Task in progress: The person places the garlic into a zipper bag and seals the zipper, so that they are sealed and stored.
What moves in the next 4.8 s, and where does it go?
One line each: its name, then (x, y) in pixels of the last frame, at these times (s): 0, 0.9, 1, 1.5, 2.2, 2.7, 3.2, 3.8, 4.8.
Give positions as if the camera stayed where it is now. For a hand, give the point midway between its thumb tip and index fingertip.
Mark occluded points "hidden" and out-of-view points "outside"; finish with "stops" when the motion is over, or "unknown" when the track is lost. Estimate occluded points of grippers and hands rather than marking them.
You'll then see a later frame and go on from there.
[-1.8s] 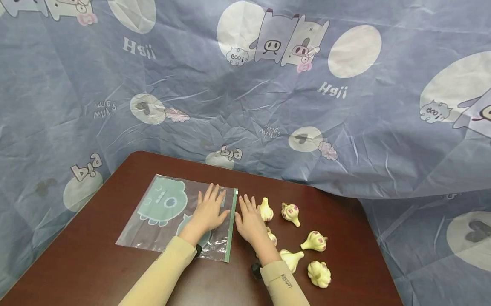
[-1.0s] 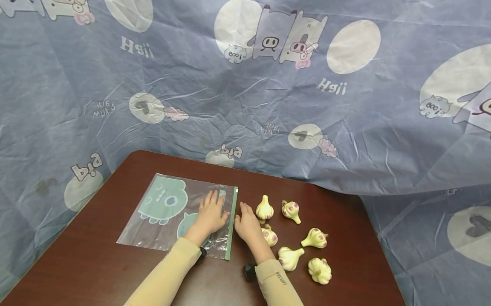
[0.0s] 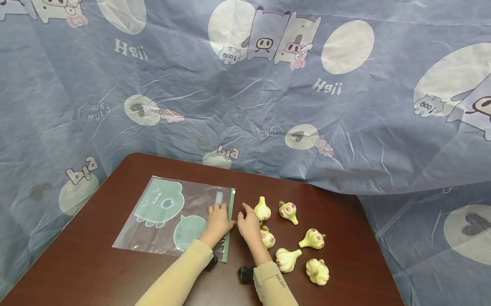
left hand: (237, 216) (227, 213) (227, 214) (222, 217) (209, 209) (195, 200) (208, 202) (214, 203) (201, 193)
right hand: (247, 208) (232, 210) (230, 212) (230, 221) (230, 223) unknown

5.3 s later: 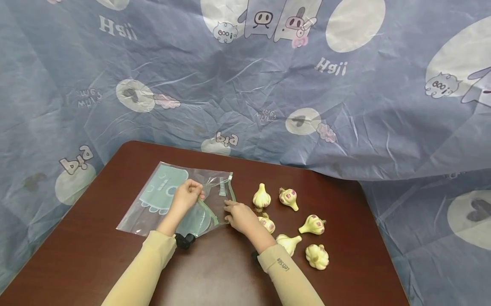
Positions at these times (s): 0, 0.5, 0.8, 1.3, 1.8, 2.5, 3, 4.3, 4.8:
garlic bulb: (317, 256) (317, 256) (317, 256) (317, 256) (317, 256) (317, 256) (314, 253) (326, 254) (322, 227)
right hand: (230, 213) (225, 205) (226, 204) (257, 199) (318, 215) (333, 246) (323, 249) (332, 249) (328, 223)

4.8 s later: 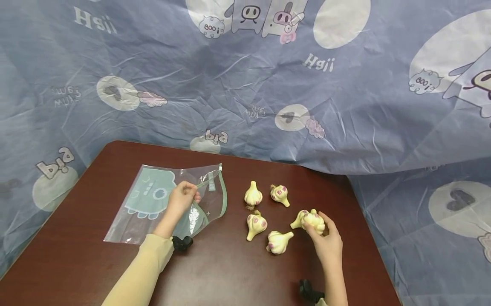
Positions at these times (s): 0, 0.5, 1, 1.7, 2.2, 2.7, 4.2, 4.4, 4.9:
garlic bulb: (313, 223) (288, 197) (256, 184) (222, 190) (213, 197) (212, 199) (199, 199) stops
right hand: (318, 219) (293, 193) (261, 180) (225, 187) (216, 194) (214, 197) (278, 197) (292, 210) (294, 233)

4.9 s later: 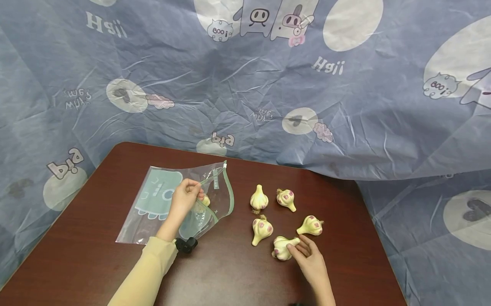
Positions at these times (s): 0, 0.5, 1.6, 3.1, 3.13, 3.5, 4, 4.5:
garlic bulb: (284, 248) (285, 247) (292, 243) (247, 186) (244, 186) (227, 190) (218, 200) (214, 203)
right hand: (301, 239) (293, 244) (294, 241) (249, 186) (247, 186) (230, 190) (221, 202) (215, 207)

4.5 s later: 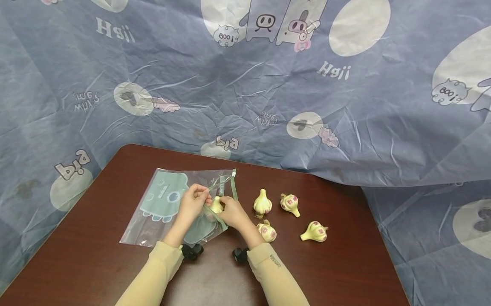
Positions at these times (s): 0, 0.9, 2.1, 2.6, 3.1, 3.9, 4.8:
garlic bulb: (217, 207) (205, 221) stops
garlic bulb: (267, 232) (267, 232) (267, 232) (267, 232) (265, 233) (266, 233) (263, 211)
right hand: (218, 210) (223, 201) (281, 209) (277, 225) (272, 228) (270, 232) (267, 208)

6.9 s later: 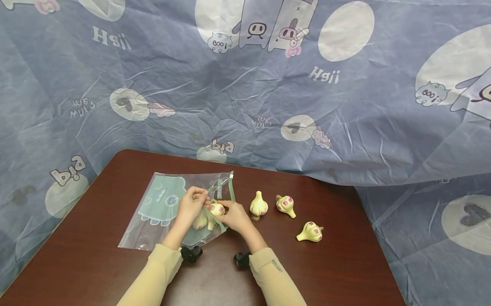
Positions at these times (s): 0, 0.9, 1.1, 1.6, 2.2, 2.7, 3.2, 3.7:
garlic bulb: (216, 210) (207, 217) stops
right hand: (220, 209) (219, 207) (224, 204) (241, 196) (269, 193) (266, 203) (261, 204) (262, 203)

